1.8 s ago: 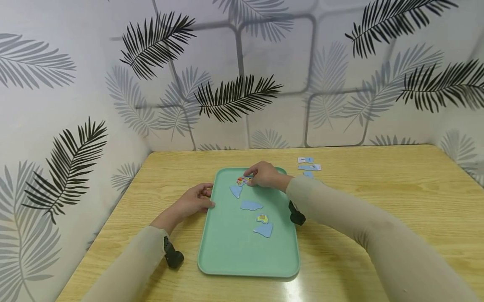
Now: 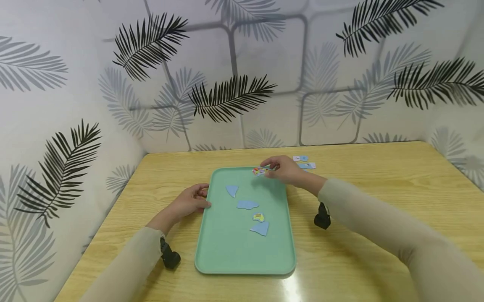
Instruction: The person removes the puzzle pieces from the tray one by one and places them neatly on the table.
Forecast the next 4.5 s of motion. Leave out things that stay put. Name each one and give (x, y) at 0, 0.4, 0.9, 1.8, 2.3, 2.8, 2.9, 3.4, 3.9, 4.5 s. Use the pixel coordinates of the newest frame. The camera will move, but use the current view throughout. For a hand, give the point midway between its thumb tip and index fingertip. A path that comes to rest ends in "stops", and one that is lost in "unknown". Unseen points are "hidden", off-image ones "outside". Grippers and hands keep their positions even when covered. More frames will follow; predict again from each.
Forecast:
blue puzzle piece with red multicolored picture: (261, 170) (276, 173) (291, 174) (304, 180) stops
right hand: (263, 170) (276, 171) (290, 173) (302, 177) stops

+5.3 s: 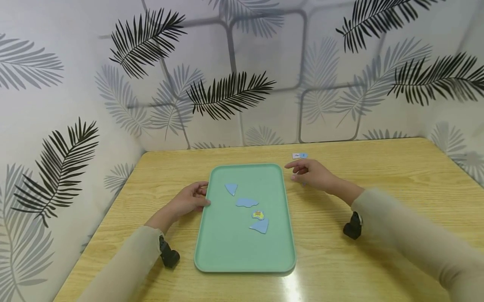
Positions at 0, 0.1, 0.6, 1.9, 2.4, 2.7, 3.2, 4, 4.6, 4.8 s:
elongated plain blue puzzle piece: (247, 202) (247, 202) (247, 202) (245, 202) (245, 202) (245, 201) (249, 196) (262, 189) (283, 184) (290, 184)
right hand: (287, 171) (281, 173) (260, 182) (245, 199) (245, 198) (245, 197) (249, 193) (261, 186) (280, 182) (287, 182)

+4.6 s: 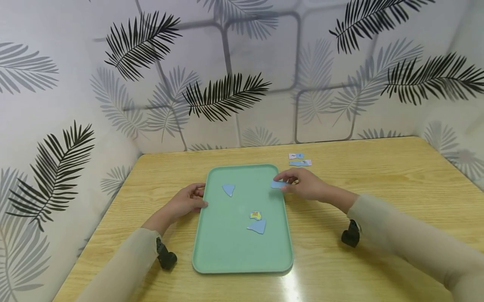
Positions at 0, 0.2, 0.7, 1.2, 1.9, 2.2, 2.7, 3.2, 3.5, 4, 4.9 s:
elongated plain blue puzzle piece: (279, 185) (286, 184) (300, 186) (306, 186) (306, 189) (306, 189) (307, 190) (307, 190) (307, 190) (306, 190) hidden
right hand: (277, 183) (283, 182) (296, 182) (302, 183) (301, 186) (302, 186) (302, 186) (302, 186) (302, 186) (302, 181) (268, 180)

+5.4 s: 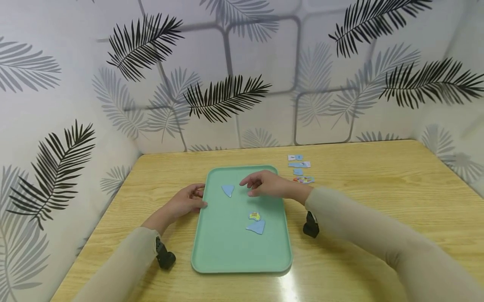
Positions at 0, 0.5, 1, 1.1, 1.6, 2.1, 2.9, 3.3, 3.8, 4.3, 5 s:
triangular plain blue puzzle piece: (228, 190) (228, 190) (228, 190) (228, 190) (228, 190) (229, 191) (230, 191) (235, 190) (251, 183) (268, 180) (295, 182)
right hand: (246, 186) (235, 183) (229, 185) (229, 185) (228, 188) (230, 188) (232, 188) (236, 187) (251, 181) (267, 178) (293, 180)

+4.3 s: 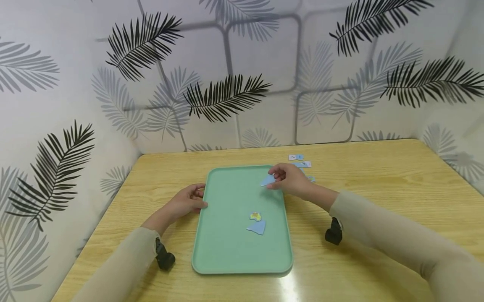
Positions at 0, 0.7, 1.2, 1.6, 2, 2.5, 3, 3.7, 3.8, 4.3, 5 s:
triangular plain blue puzzle piece: (268, 180) (296, 182) (309, 190) (313, 193) (313, 197) stops
right hand: (267, 178) (293, 180) (305, 186) (308, 190) (308, 194) (308, 197) (308, 197) (307, 194) (307, 192) (286, 188) (256, 203)

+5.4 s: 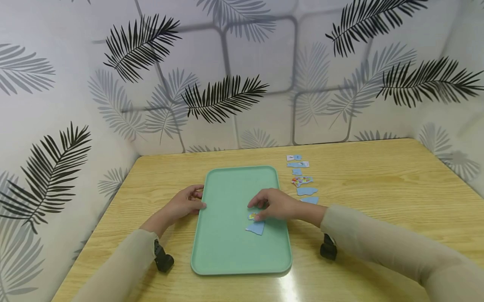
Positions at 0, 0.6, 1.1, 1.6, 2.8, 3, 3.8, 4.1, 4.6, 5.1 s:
small puzzle piece with yellow picture: (253, 216) (251, 214) (252, 213) (252, 214) (253, 217) (253, 217) (252, 212) (256, 209) (268, 203) (284, 201)
right hand: (252, 208) (251, 208) (250, 207) (251, 210) (254, 211) (255, 212) (254, 209) (258, 204) (269, 199) (284, 198)

